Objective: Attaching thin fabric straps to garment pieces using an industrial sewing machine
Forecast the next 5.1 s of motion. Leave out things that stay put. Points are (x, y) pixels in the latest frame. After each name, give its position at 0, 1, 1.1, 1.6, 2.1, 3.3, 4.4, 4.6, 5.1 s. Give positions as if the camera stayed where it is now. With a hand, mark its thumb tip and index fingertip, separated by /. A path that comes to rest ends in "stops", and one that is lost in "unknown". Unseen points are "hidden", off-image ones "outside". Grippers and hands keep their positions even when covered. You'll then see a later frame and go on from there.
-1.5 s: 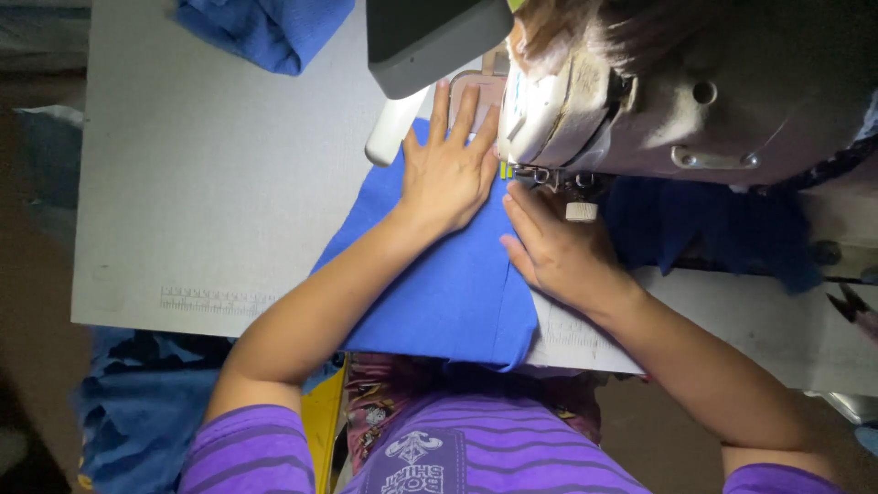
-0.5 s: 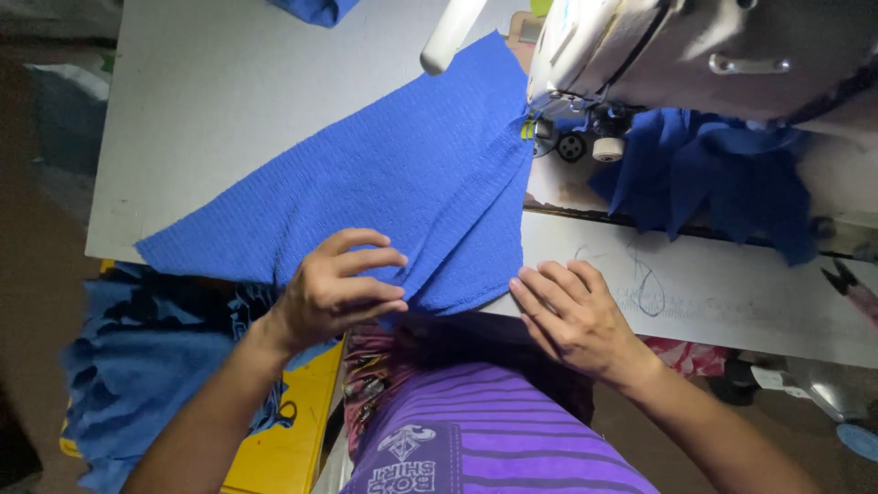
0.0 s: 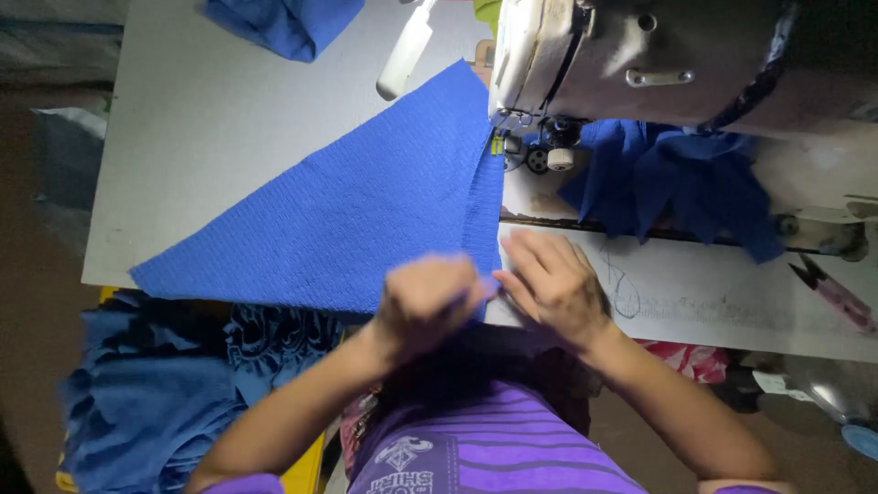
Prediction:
blue knit garment piece: (364, 220) (340, 171) (336, 153) (353, 159) (353, 166) (343, 156) (330, 132) (328, 131) (314, 117)
thin blue fabric strap: (480, 226) (486, 217) (485, 209) (478, 197) (486, 201) (488, 205) (478, 200) (473, 201) (471, 190)
left hand: (490, 283)/(476, 277) (456, 200)/(432, 141) (434, 237)/(421, 179) (471, 221)/(475, 225) (480, 219)/(486, 226) (491, 182)/(495, 160) (484, 168)/(483, 165) (483, 158)/(479, 150) (468, 142)/(461, 73)
right hand: (496, 275)/(502, 243) (516, 211)/(500, 191) (505, 216)/(501, 211) (506, 209)/(501, 192) (506, 227)/(504, 219) (513, 236)/(493, 218) (509, 189)/(488, 170) (502, 193)/(484, 175) (790, 298)/(801, 268)

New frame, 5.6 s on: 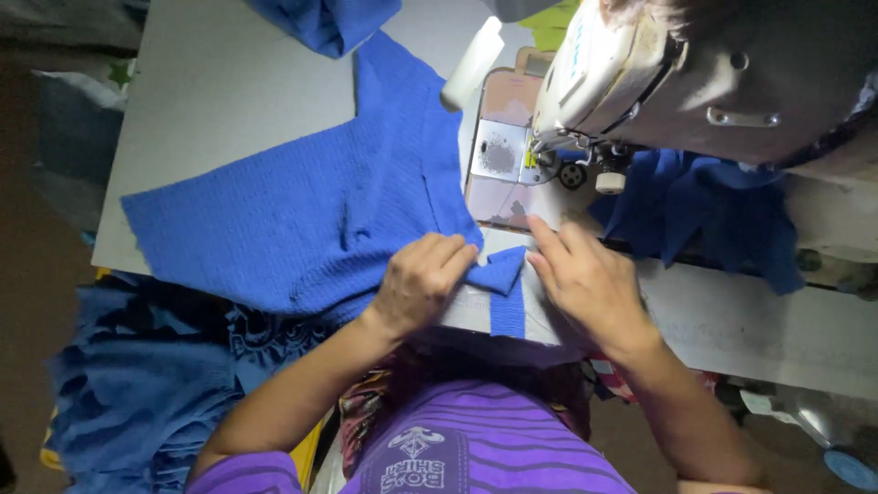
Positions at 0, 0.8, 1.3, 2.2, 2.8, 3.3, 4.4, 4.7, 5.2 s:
blue knit garment piece: (343, 206) (358, 300) (395, 255) (377, 242) (387, 268) (439, 283) (456, 282) (453, 285) (448, 289)
thin blue fabric strap: (497, 272) (468, 318) hidden hidden (397, 95) stops
pink thread snips: hidden (498, 337) (510, 269) hidden hidden hidden (546, 238) (542, 235) (680, 261)
left hand: (473, 256)/(473, 254) (469, 347)/(481, 291) (452, 340)/(466, 280) (402, 175)/(386, 107) (486, 232)/(484, 220) (512, 219)/(506, 217) (535, 234)/(496, 220) (531, 243)/(490, 231) (540, 236)/(498, 229)
right hand: (534, 261)/(538, 225) (492, 312)/(503, 313) (514, 271)/(528, 272) (745, 300)/(772, 274) (495, 363)/(502, 345) (847, 361)/(867, 342) (532, 243)/(525, 237) (529, 245)/(530, 255) (676, 270)/(669, 280)

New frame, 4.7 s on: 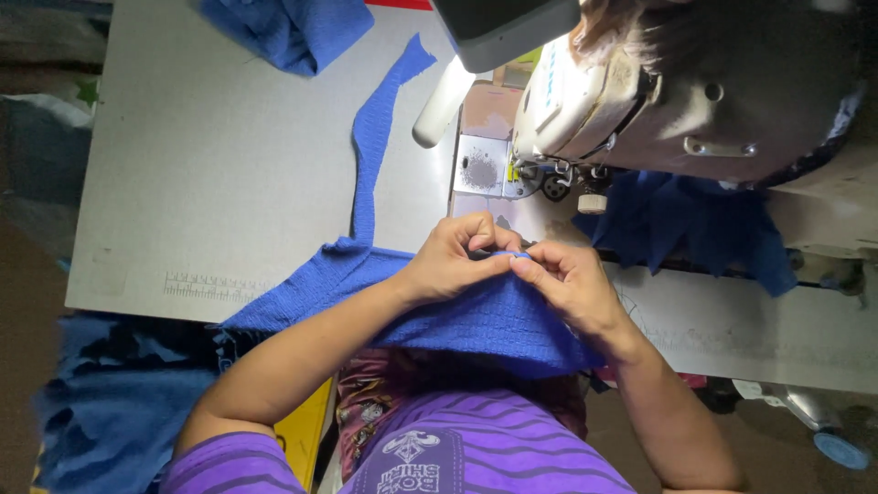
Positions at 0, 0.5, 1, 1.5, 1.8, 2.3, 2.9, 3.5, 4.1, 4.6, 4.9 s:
blue knit garment piece: (439, 313) (439, 324) (441, 313) (413, 270) (440, 268) (456, 249) (438, 293) stops
thin blue fabric strap: hidden hidden hidden hidden hidden hidden (734, 340) (682, 340) (759, 349) (795, 458) (586, 420)
pink thread snips: (527, 251) (667, 268) (813, 291) stops
bunch of blue fabric strips: (686, 222) (686, 222) (686, 222) (686, 222) (686, 222) (686, 222) (730, 244) (703, 234) (680, 242) (687, 221) (698, 222)
left hand: (516, 262)/(474, 252) (524, 255)/(481, 251) (507, 233)/(511, 213) (490, 238)/(478, 226) (500, 229)/(509, 181) (466, 297)/(473, 261) (751, 217)/(748, 186) (656, 212)/(659, 187) (642, 198)/(646, 186) (623, 218)/(628, 209) (553, 437)/(512, 423)
right hand: (514, 262)/(516, 272) (663, 278)/(656, 287) (511, 298)/(508, 262) (514, 289)/(499, 260) (514, 247)/(513, 214) (559, 322)/(569, 309) (765, 465)/(781, 451) (693, 307)/(716, 297) (815, 277)/(797, 289) outside/(860, 455) (645, 424)/(622, 387)

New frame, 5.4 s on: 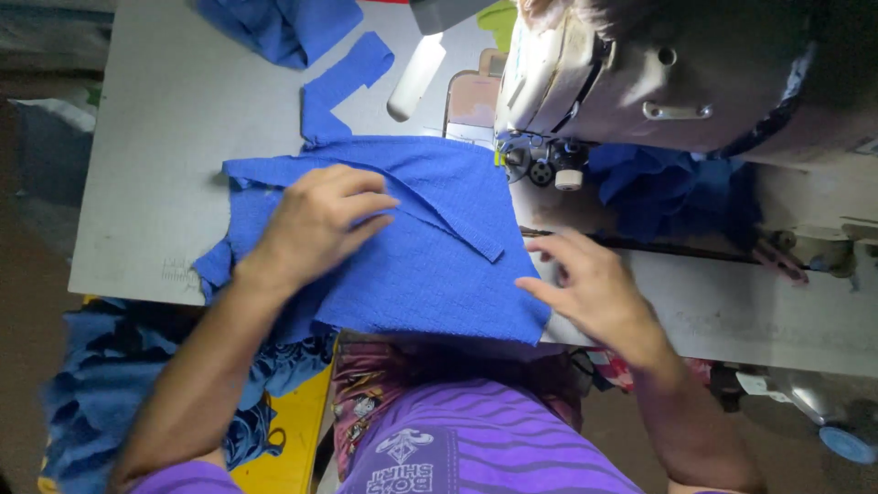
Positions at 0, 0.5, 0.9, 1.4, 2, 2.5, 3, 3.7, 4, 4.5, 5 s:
blue knit garment piece: (384, 261) (384, 261) (384, 261) (384, 261) (384, 261) (445, 241) (375, 218) (391, 220) (389, 223) (398, 248) (384, 247)
thin blue fabric strap: (405, 202) (458, 230) (466, 241) (450, 269) (474, 245) (501, 203) (454, 181) (458, 184) (457, 183) (461, 190) (456, 202)
left hand: (385, 215)/(389, 200) (459, 225)/(446, 228) (461, 232)/(451, 243) (449, 251)/(447, 247) (472, 226)/(468, 213) (484, 192)/(489, 173) (470, 249)/(481, 236) (511, 289)/(502, 289) (506, 295)/(498, 296) (451, 170)/(454, 153) (427, 188)/(445, 167)
right hand: (521, 282)/(525, 243) (525, 246)/(521, 261) (536, 268)/(537, 273) (540, 328)/(541, 330) (561, 305)/(561, 313) (559, 324)/(555, 301) (503, 338)/(510, 300) (522, 327)/(510, 310) (529, 328)/(514, 300) (510, 300)/(484, 276) (478, 237)/(463, 222)

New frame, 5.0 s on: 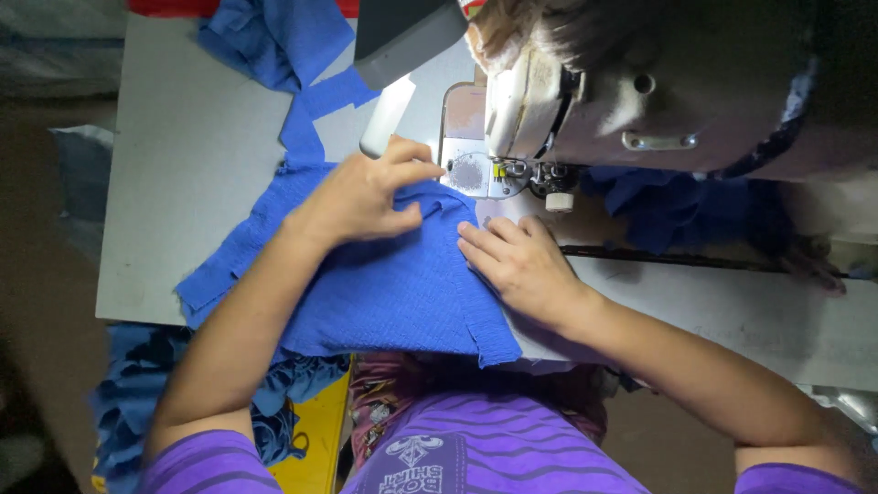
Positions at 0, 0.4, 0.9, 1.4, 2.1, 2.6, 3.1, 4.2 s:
blue knit garment piece: (370, 274) (379, 268) (380, 275) (399, 267) (355, 256) (359, 248) (370, 194) (383, 190)
thin blue fabric strap: (450, 220) (452, 205) (462, 199) (481, 204) (486, 209) (489, 211) (477, 191) (486, 183)
left hand: (420, 207)/(436, 185) (437, 157)/(440, 161) (466, 164)/(469, 159) (488, 161)/(481, 154) (482, 193)/(462, 196) (482, 190)/(476, 159) (472, 163)/(477, 149) (501, 255)/(503, 232)
right hand: (472, 255)/(457, 239) (464, 251)/(466, 230) (465, 248)/(463, 225) (486, 225)/(495, 197) (486, 286)/(490, 251) (486, 287)/(491, 248) (499, 253)/(498, 224) (501, 314)/(488, 289)

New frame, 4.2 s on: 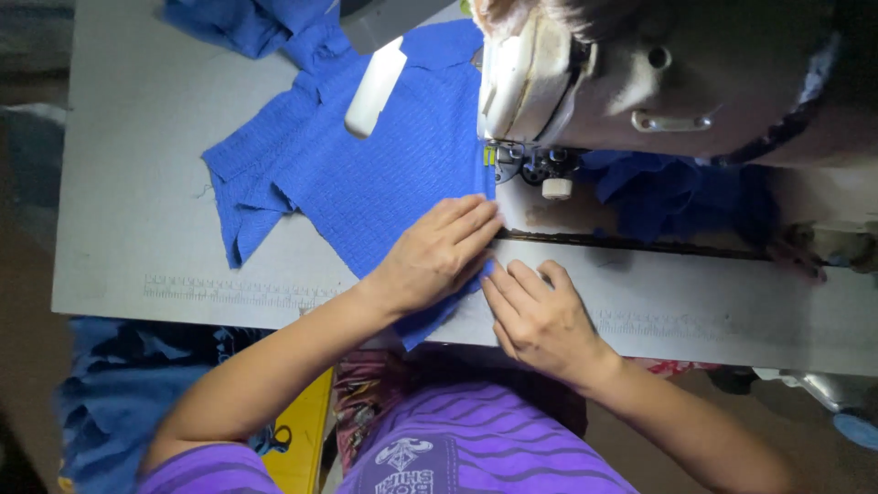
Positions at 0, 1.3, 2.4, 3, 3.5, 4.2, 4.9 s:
blue knit garment piece: (370, 178) (277, 160) (236, 297) (261, 238) (281, 234) (263, 276) (418, 295)
thin blue fabric strap: (480, 172) (390, 151) (328, 244) (443, 349) (407, 249) (377, 277) (493, 284)
pink thread snips: (797, 261) (807, 274) (384, 335) (411, 361) (431, 381) (655, 327) (861, 276)
left hand: (495, 248)/(498, 224) (395, 136)/(359, 81) (348, 334)/(359, 309) (417, 186)/(397, 129) (424, 324)/(429, 297) (339, 244)/(341, 231) (488, 244)/(505, 227)
right hand: (495, 308)/(482, 282) (817, 303)/(832, 281) (383, 336)/(390, 318) (490, 394)/(513, 400) (419, 367)/(455, 361) (442, 274)/(461, 270) (489, 288)/(514, 281)

